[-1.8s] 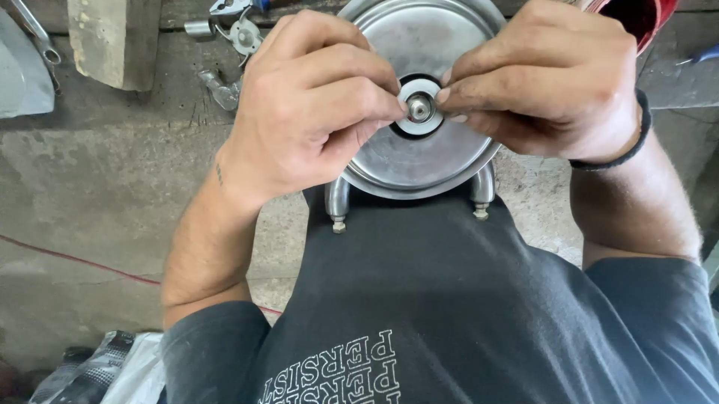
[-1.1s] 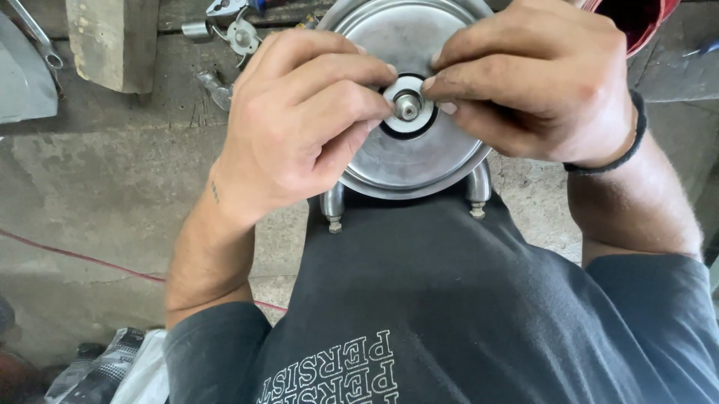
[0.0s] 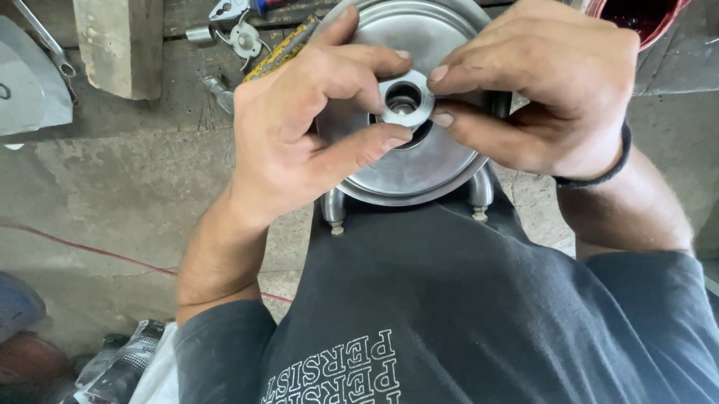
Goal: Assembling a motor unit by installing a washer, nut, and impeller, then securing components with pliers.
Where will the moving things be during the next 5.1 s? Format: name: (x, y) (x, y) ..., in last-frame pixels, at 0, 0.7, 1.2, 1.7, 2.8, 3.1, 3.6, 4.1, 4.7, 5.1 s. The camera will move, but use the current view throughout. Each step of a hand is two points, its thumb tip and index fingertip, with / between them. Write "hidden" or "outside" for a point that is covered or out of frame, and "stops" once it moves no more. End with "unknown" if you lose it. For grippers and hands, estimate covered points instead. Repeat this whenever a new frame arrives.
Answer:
flat metal washer with thin pins: (404, 99) (415, 110) (414, 116) (422, 107) (427, 115) (426, 118) (424, 111) (412, 111) hidden hidden
left hand: (407, 129)/(376, 106) (411, 146)/(390, 106) (399, 145)/(397, 122) (392, 130)/(375, 115) (411, 118)/(413, 122) (409, 125)/(416, 121) (360, 114)/(413, 117) (354, 113)/(411, 93) (398, 104)/(428, 84) (394, 118)/(428, 95)
right hand: (426, 109)/(443, 81) (434, 117)/(460, 99) (434, 115)/(449, 101) (437, 109)/(475, 77) (426, 117)/(476, 99) (415, 135)/(472, 103) (443, 109)/(486, 93) (446, 103)/(447, 90) (445, 101)/(457, 99) (441, 97)/(448, 94)

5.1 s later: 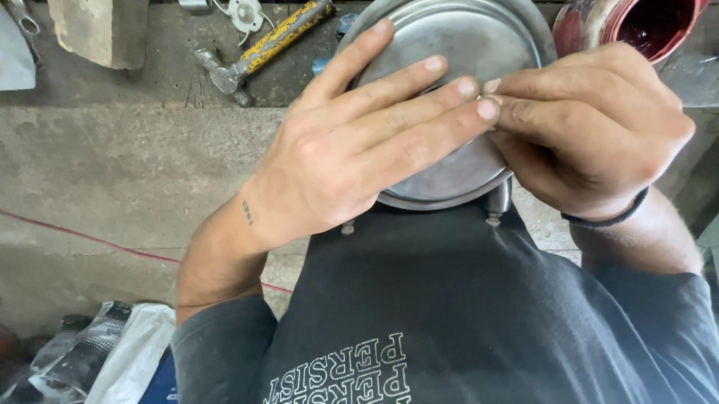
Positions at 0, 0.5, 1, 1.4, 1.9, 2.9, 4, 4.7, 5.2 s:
flat metal washer with thin pins: hidden hidden (465, 101) (448, 95) (455, 91) (446, 105) (434, 122) (432, 129) (439, 131)
left hand: (439, 131)/(479, 110) (440, 118)/(474, 101) (434, 124)/(478, 106) (456, 109)/(486, 109) (449, 108)/(485, 100) (437, 117)/(464, 101) (396, 99)/(452, 93) (407, 123)/(423, 102) (411, 130)/(413, 121)
right hand: (483, 109)/(488, 106) (484, 109)/(482, 112) (492, 115)/(480, 111) (496, 105)/(493, 121) (507, 107)/(481, 108) (485, 117)/(473, 116) (463, 120)/(472, 115) (465, 129)/(476, 124) (467, 131)/(476, 131)

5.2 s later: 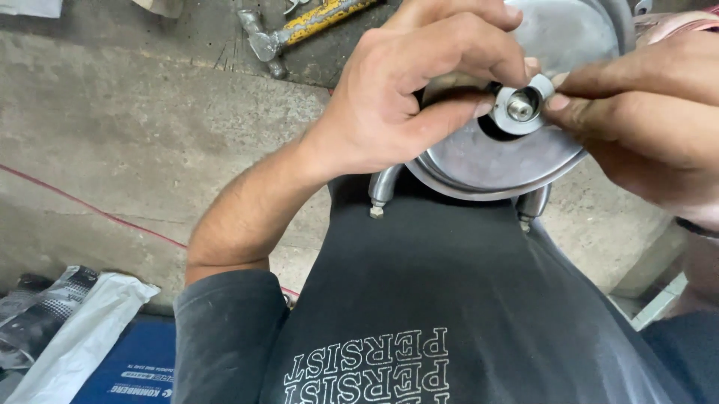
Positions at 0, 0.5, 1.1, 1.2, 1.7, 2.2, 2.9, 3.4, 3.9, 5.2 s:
flat metal washer with thin pins: (522, 105) (525, 108) (538, 104) (541, 103) (538, 102) (531, 107) (530, 113) (534, 120) (521, 116) (542, 113)
left hand: (500, 97)/(513, 83) (490, 98)/(513, 96) (514, 107)/(542, 81) (518, 106)/(543, 70) (510, 101)/(526, 73) (497, 112)/(486, 87) (463, 97)/(505, 88) (459, 84)/(492, 67) (451, 69)/(500, 70) (519, 111)/(521, 95)
right hand: (545, 114)/(554, 115) (554, 130)/(554, 115) (548, 130)/(562, 75) (544, 129)/(562, 72) (551, 120)/(551, 101) (548, 139)/(558, 109) (534, 133)/(544, 63) (549, 127)/(510, 74) (551, 143)/(514, 96) (556, 80)/(564, 84)

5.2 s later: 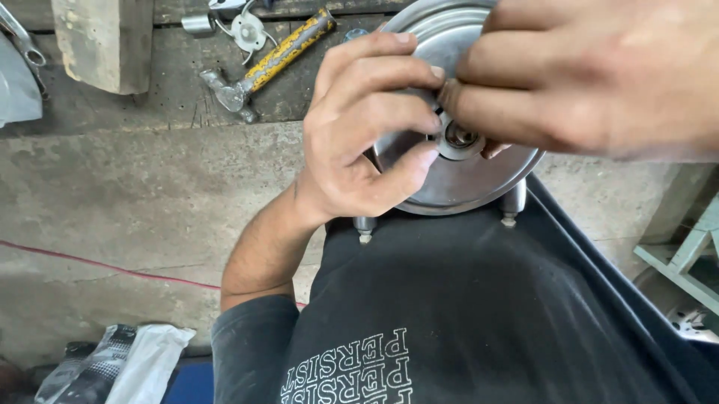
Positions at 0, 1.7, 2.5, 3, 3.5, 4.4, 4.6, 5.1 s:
flat metal washer with thin pins: (458, 135) (446, 163) (453, 141) (464, 132) (467, 140) (476, 143) (530, 110) (569, 142)
left hand: (434, 139)/(432, 124) (430, 164)/(429, 159) (431, 150)/(435, 154) (446, 141)/(441, 138) (439, 158)/(435, 121) (449, 168)/(445, 110) (453, 158)/(449, 101) (532, 183)/(579, 104)

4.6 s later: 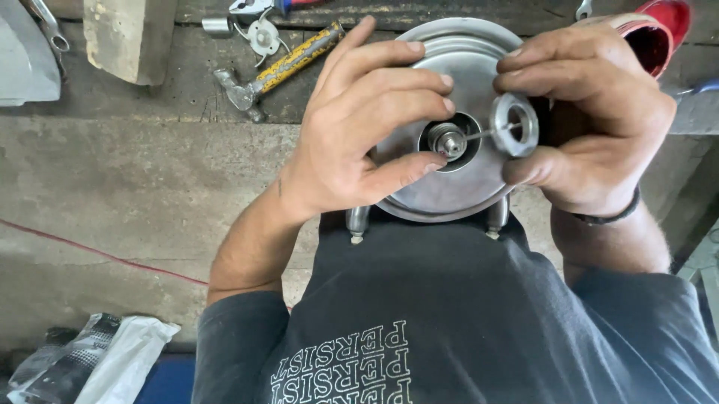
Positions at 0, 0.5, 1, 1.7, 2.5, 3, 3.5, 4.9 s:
flat metal washer with thin pins: (515, 125) (544, 153) (510, 169) (468, 173) (454, 144) (449, 140) (453, 141) (391, 161)
left hand: (443, 160)/(444, 110) (510, 186)/(551, 119) (496, 177)/(516, 131) (475, 184)/(490, 156) (439, 156)/(438, 150) (442, 163)/(441, 119) (449, 155)/(448, 122) (368, 172)/(390, 147)
right hand: (513, 179)/(512, 84) (572, 190)/(511, 135) (512, 171)/(512, 132) (482, 212)/(494, 146) (469, 153)/(476, 119) (464, 158)/(482, 126) (469, 164)/(482, 136) (473, 152)/(456, 127)

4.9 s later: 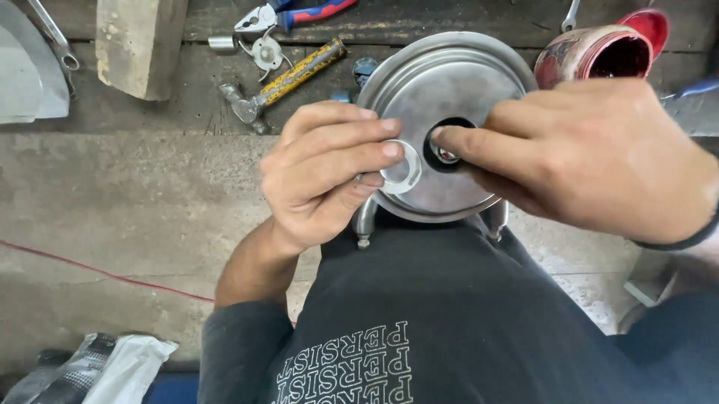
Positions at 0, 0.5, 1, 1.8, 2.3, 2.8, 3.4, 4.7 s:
flat metal washer with thin pins: (397, 166) (372, 182) (417, 167) (466, 145) (454, 145) (451, 137) stops
metal coil spring: (446, 148) (552, 142) (635, 137) hidden hidden hidden hidden hidden
left hand: (376, 176)/(395, 154) (357, 188)/(373, 172) (405, 166)/(391, 154) (462, 152)/(450, 147) (448, 156)/(441, 150) (432, 149)/(436, 145) (433, 139)/(436, 144) (440, 144)/(436, 148)
right hand: (470, 157)/(453, 134) (471, 132)/(509, 140) (627, 164)/(635, 114) (498, 110)/(505, 102) (468, 151)/(481, 124) (468, 145)/(477, 130) stops

